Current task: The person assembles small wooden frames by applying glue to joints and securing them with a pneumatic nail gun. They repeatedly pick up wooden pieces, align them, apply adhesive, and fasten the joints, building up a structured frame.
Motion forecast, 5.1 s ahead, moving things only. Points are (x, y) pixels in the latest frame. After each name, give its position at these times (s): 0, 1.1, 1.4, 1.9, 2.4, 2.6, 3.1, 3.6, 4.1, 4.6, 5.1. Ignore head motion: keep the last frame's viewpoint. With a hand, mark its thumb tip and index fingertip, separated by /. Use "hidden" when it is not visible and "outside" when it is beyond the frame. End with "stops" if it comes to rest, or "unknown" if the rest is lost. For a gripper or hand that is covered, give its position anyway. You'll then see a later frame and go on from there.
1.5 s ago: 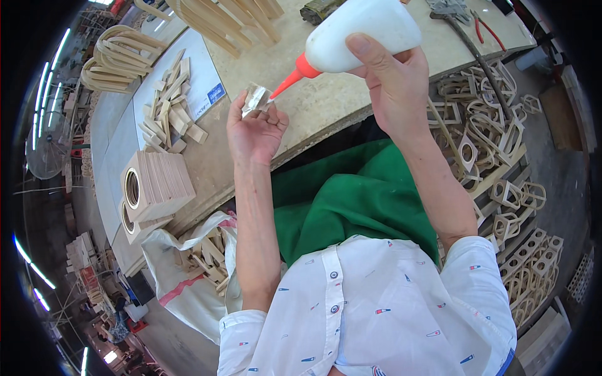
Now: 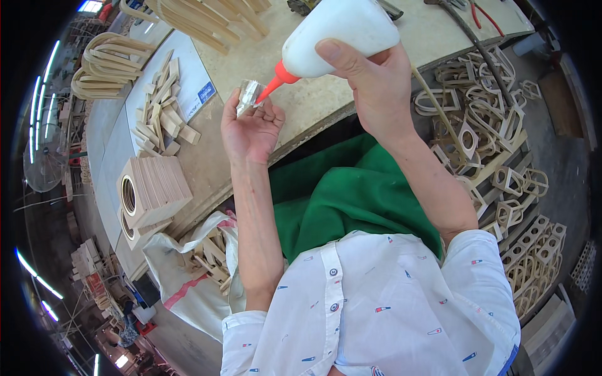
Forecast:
white glue bottle with red nozzle: (334, 38) (353, 34) (343, 42) (340, 41) (351, 35) (378, 23) (434, 25) (424, 27) (440, 18) (436, 12) (439, 17)
stack of short wooden strips: (249, 98) (249, 101) (251, 98) (253, 98) (255, 99) (249, 102) (227, 147) (226, 150) (220, 149) stops
left hand: (234, 92)/(255, 91) (231, 97)/(251, 96) (233, 95)/(254, 93) (235, 94)/(256, 91) (234, 96)/(254, 92) (227, 104)/(242, 96) (219, 146)/(223, 141) (214, 151)/(210, 146) (214, 175)/(204, 167) (238, 148)/(206, 134) (222, 164)/(198, 144)
right hand: (323, 45)/(334, 13) (334, 40)/(356, 2) (334, 55)/(340, 28) (324, 55)/(337, 24) (330, 42)/(353, 5) (373, 22)/(374, 3) (447, 19)/(434, 15) (439, 21)/(421, 19) (436, 21)/(446, 12) (436, 19)/(447, 5) outside

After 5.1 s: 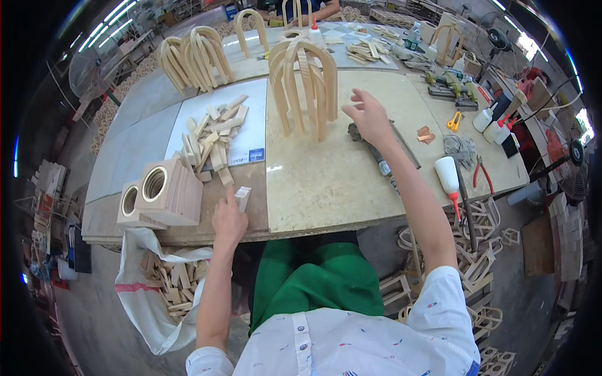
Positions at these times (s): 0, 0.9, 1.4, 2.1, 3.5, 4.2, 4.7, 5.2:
U-shaped bent wooden arch: (306, 45) (323, 1) (325, 139) (330, 150) (303, 115) stops
left hand: (238, 214)/(230, 187) (237, 242)/(233, 232) (237, 232)/(229, 219) (233, 217)/(225, 206) (318, 211)/(322, 199) (323, 213)/(327, 200) stops
right hand: (347, 107)/(356, 92) outside (348, 162)/(359, 158) (356, 164)/(361, 152) (346, 205)/(347, 199) (341, 202)/(341, 196) stops

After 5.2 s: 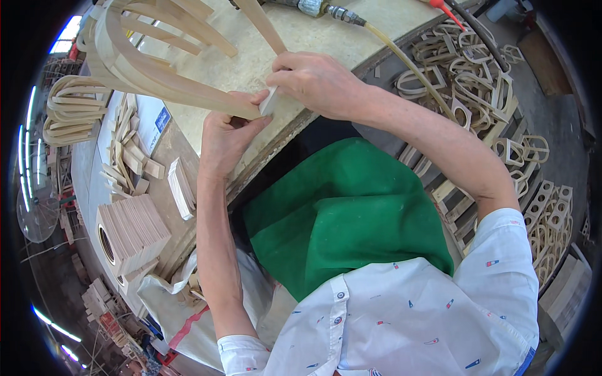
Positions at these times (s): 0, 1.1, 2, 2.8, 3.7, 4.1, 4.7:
short wooden strip: (269, 100) (283, 83) (278, 82) (278, 83) (275, 87) (273, 87) (271, 89)
U-shaped bent wooden arch: (150, 52) (207, 45) (169, 55) (169, 57) (153, 41) (147, 42) (148, 40)
green pneumatic nail gun: (306, 6) (399, 57) (331, 149) (329, 150) (359, 110) (362, 94) (354, 90)
left hand: (266, 122)/(264, 101) (270, 115)/(269, 91) (265, 116)/(262, 97) (262, 120)/(262, 96) (264, 76)/(260, 55) (275, 84)/(270, 58) (272, 83)/(270, 59)
right hand: (285, 89)/(275, 83) (402, 24)/(385, 35) (344, 138)/(328, 137) (344, 139)/(329, 139) (377, 97)/(359, 98) (376, 83)/(358, 82) (364, 81)/(347, 82)

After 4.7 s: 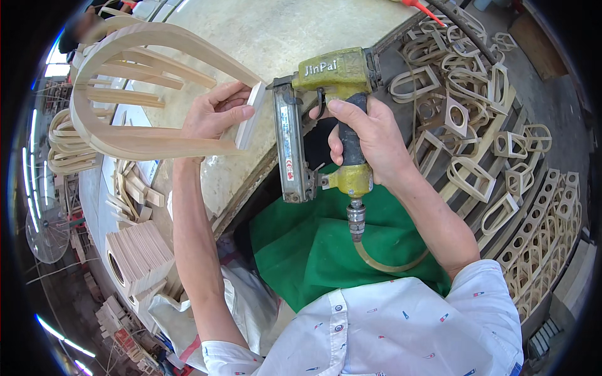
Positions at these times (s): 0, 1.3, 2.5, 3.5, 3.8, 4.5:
U-shaped bent wooden arch: (127, 85) (131, 92) (200, 91) (199, 82) (196, 63) (203, 81)
green pneumatic nail gun: (326, 111) (360, 77) (328, 106) (317, 65) (323, 9) (317, 24)
left hand: (251, 110)/(248, 84) (252, 109)/(249, 83) (257, 104)/(259, 74) (256, 99)/(255, 71) (199, 126)/(192, 115) (252, 146)/(234, 145)
right hand: (334, 101)/(320, 102) (366, 72)/(352, 71) (342, 114)/(309, 95) (343, 73)/(322, 48) outside (303, 3)/(319, 13)

